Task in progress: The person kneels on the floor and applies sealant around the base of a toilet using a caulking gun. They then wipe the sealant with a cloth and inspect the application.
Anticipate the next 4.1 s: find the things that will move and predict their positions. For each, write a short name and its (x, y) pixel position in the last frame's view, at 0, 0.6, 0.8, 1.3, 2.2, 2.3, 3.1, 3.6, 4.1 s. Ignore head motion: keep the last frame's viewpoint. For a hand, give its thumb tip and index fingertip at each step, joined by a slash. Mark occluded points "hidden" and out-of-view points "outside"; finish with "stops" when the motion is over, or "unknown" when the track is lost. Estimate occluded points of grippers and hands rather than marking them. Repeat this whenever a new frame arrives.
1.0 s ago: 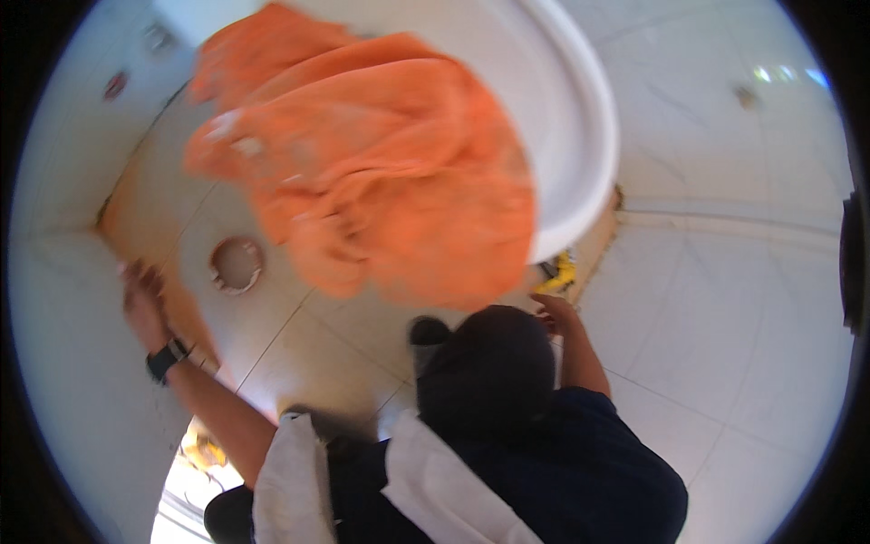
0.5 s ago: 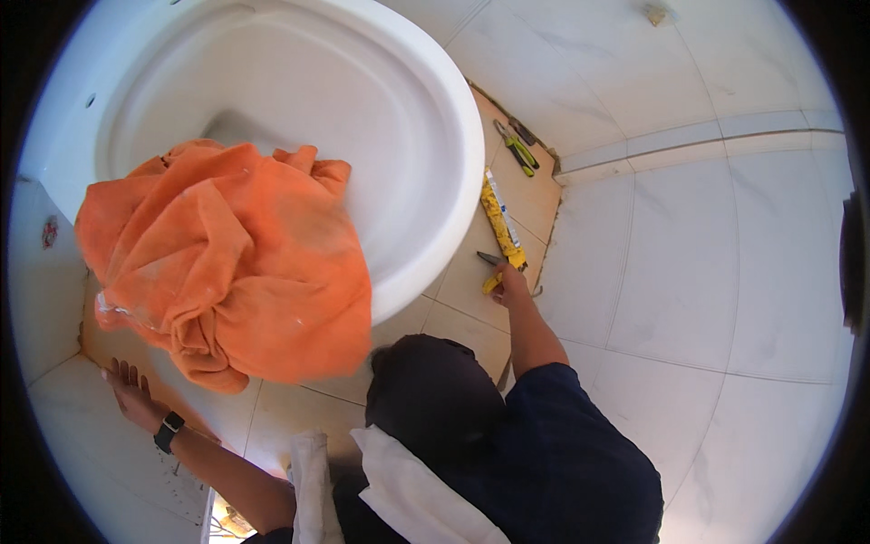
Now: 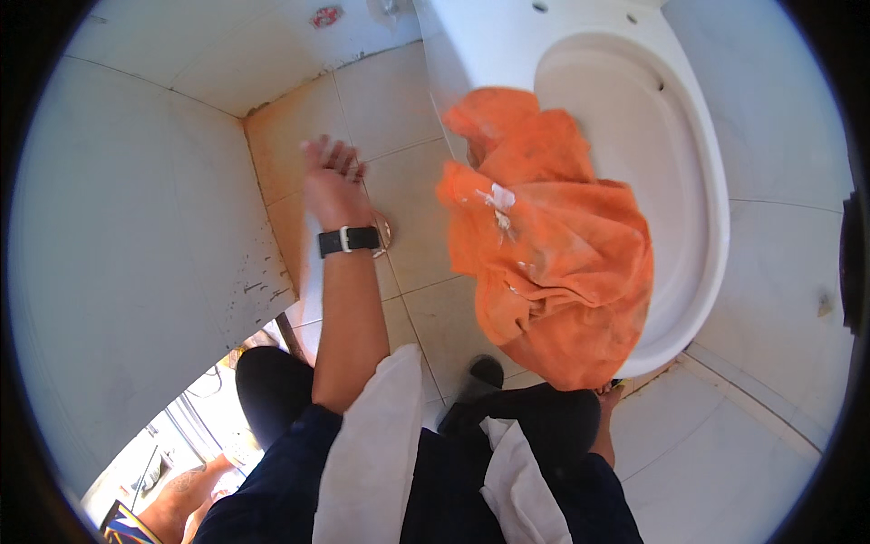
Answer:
yellow caulking gun with sealant tube: (614, 384) (689, 396) (686, 422) (660, 434) (725, 460) (722, 473) (826, 309) hidden (664, 32)
left hand: (313, 143)/(333, 138) (402, 286)/(422, 275) (405, 290)/(408, 282) (429, 296)/(440, 300) (447, 391)/(453, 380) (420, 408)/(427, 397) (427, 383)/(425, 388) (308, 346)/(297, 304) unknown
right hand: (631, 379)/(619, 371) (694, 456)/(661, 454) (704, 465)/(667, 480) (694, 465)/(663, 497) (772, 480)/(739, 511) (780, 471)/(748, 490) unknown

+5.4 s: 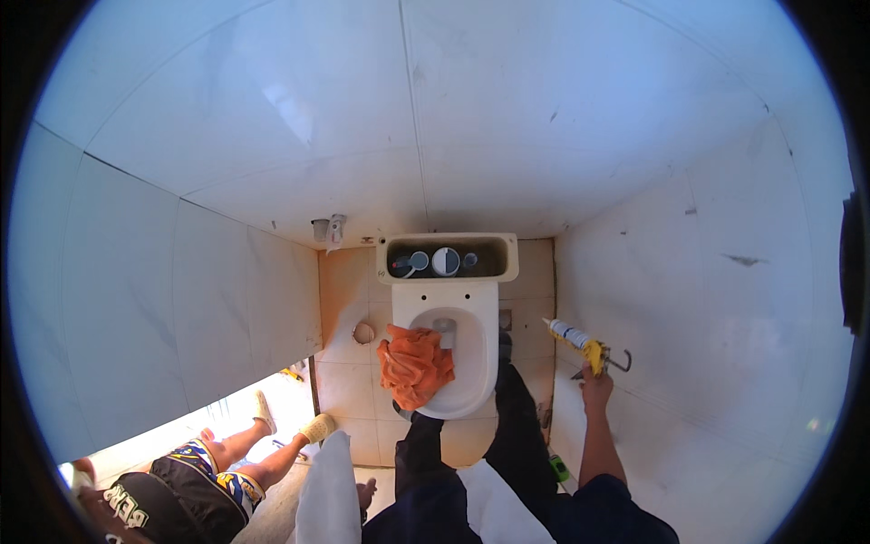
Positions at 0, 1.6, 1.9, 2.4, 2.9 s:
yellow caulking gun with sealant tube: (583, 344) (587, 347) (585, 366) (579, 356) (570, 375)
right hand: (586, 364)/(585, 375) (592, 365)/(599, 371) (588, 372)/(590, 375) (591, 348)/(591, 351) (573, 381)/(573, 385)

